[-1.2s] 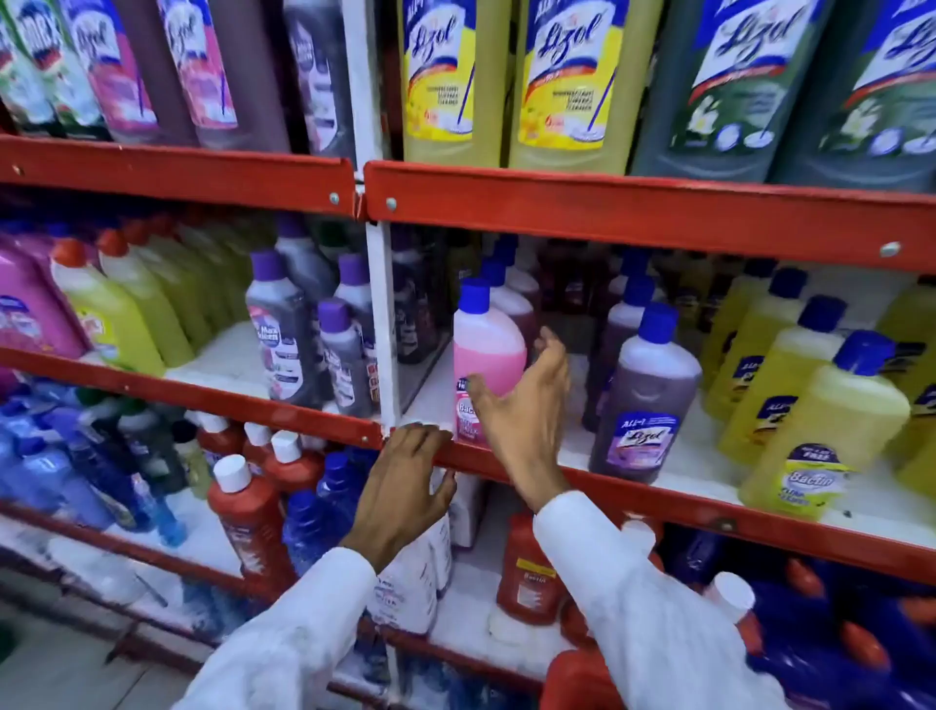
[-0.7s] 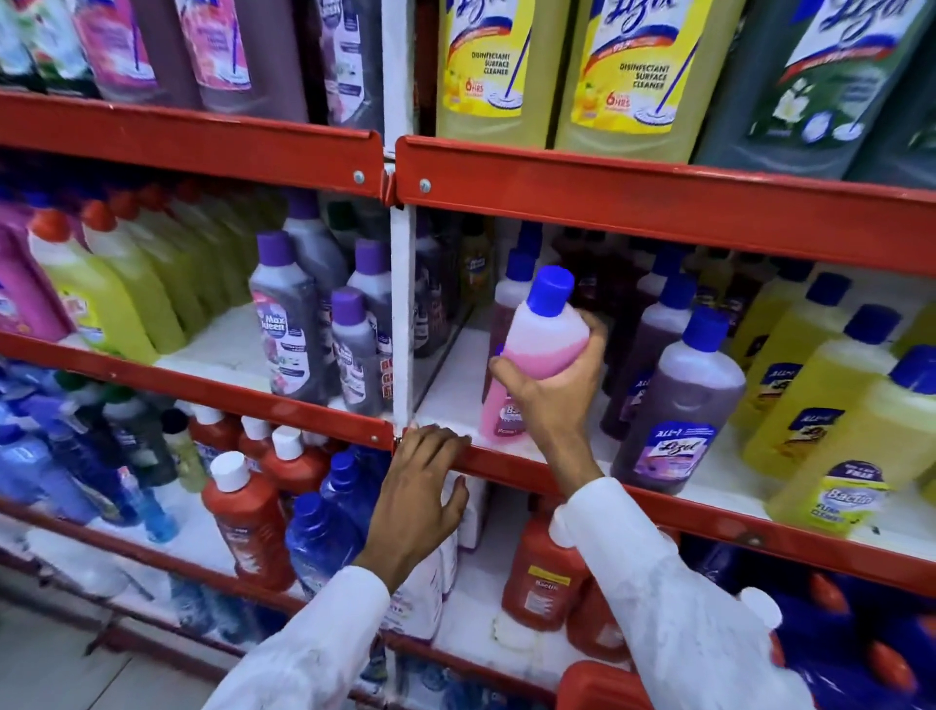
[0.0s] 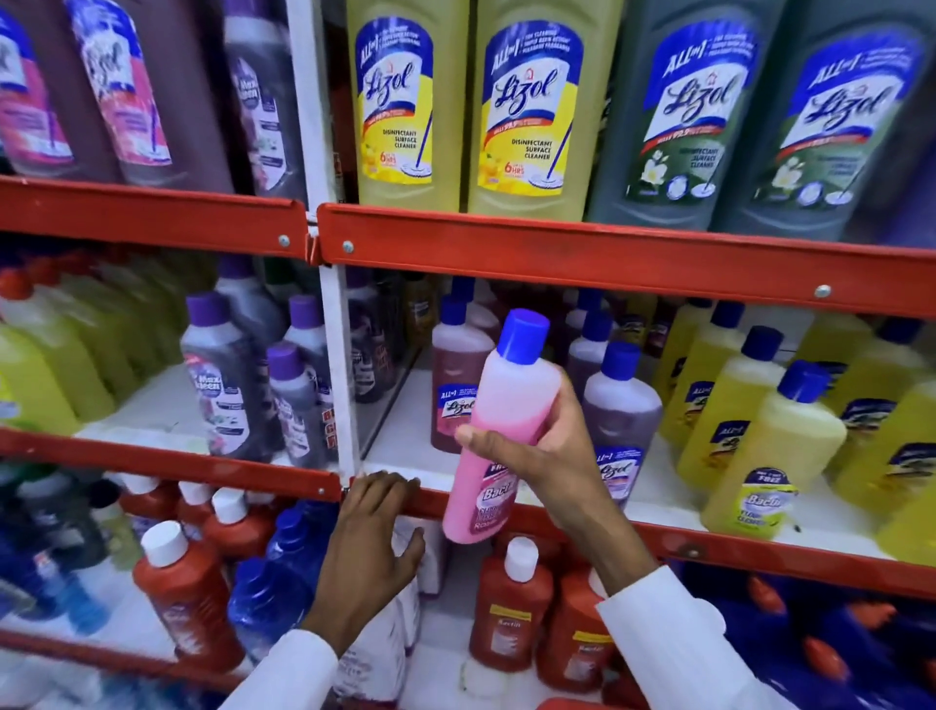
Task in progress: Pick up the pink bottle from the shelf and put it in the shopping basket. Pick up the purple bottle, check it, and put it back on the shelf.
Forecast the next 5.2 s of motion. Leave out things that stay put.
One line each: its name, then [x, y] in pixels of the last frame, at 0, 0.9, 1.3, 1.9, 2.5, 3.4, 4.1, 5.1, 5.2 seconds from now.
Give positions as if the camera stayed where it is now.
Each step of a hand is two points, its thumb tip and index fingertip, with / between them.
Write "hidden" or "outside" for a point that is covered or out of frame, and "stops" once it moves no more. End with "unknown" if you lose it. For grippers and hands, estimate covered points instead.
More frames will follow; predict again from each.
pink bottle with blue cap: [502, 432] outside outside stops
purple Lizol bottle: [619, 425] [619, 425] [619, 425] [619, 425] [608, 426] [726, 440] [613, 420] [600, 436] [600, 436]
left hand: [421, 530]/[417, 484] outside outside [607, 626]/[610, 597] [563, 532]/[546, 508] [552, 528]/[546, 510] [542, 528]/[543, 502] [572, 541]/[568, 509] [619, 553]/[623, 526]
right hand: [461, 441]/[507, 367] outside outside [674, 630]/[665, 614] [564, 436]/[641, 410] [701, 472]/[689, 393] [560, 413]/[642, 404] [667, 478]/[720, 459] [728, 497]/[787, 488]

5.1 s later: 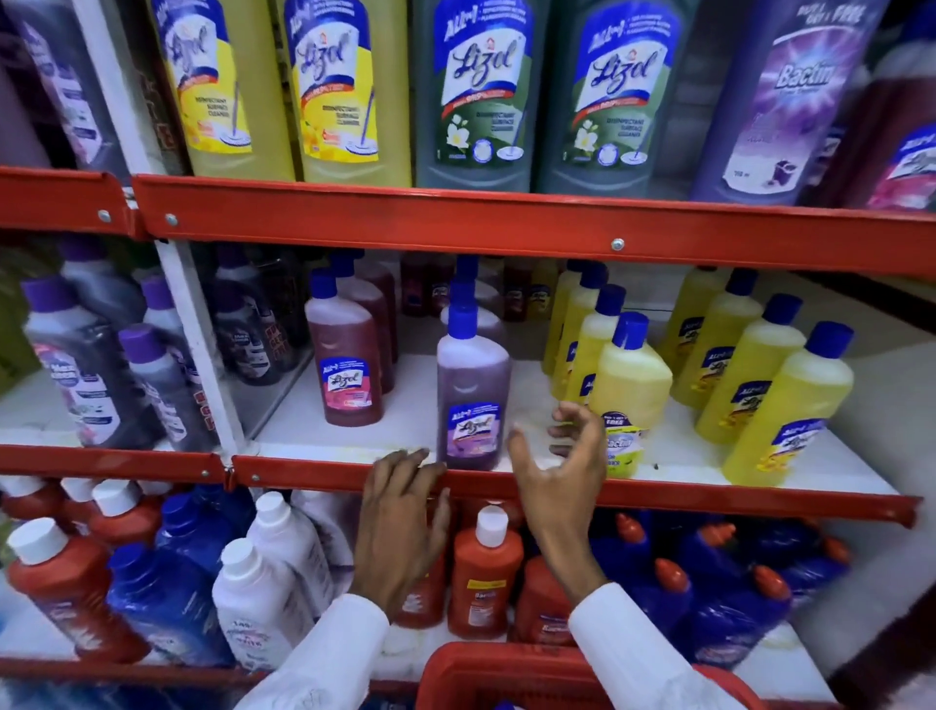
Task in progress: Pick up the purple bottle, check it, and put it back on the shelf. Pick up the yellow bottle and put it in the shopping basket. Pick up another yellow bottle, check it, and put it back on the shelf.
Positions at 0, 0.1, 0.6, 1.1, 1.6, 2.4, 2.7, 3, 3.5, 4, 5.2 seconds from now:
yellow Bactin bottle: [626, 395] [626, 395] [632, 396] [711, 385] [743, 459] outside outside outside outside hidden hidden
left hand: [443, 495]/[442, 467] [484, 500]/[487, 476] [549, 515]/[559, 470] [553, 519]/[567, 475] [559, 527]/[577, 481] outside outside outside [699, 508]/[681, 459] [681, 508]/[659, 461] [638, 519]/[659, 456]
right hand: [515, 427]/[562, 406] [569, 440]/[617, 426] [591, 406]/[653, 381] [661, 397]/[697, 350] [680, 469]/[707, 415] outside/[634, 708] outside outside/[643, 702] [788, 467]/[833, 442] [749, 419]/[835, 383] [756, 405]/[833, 389]

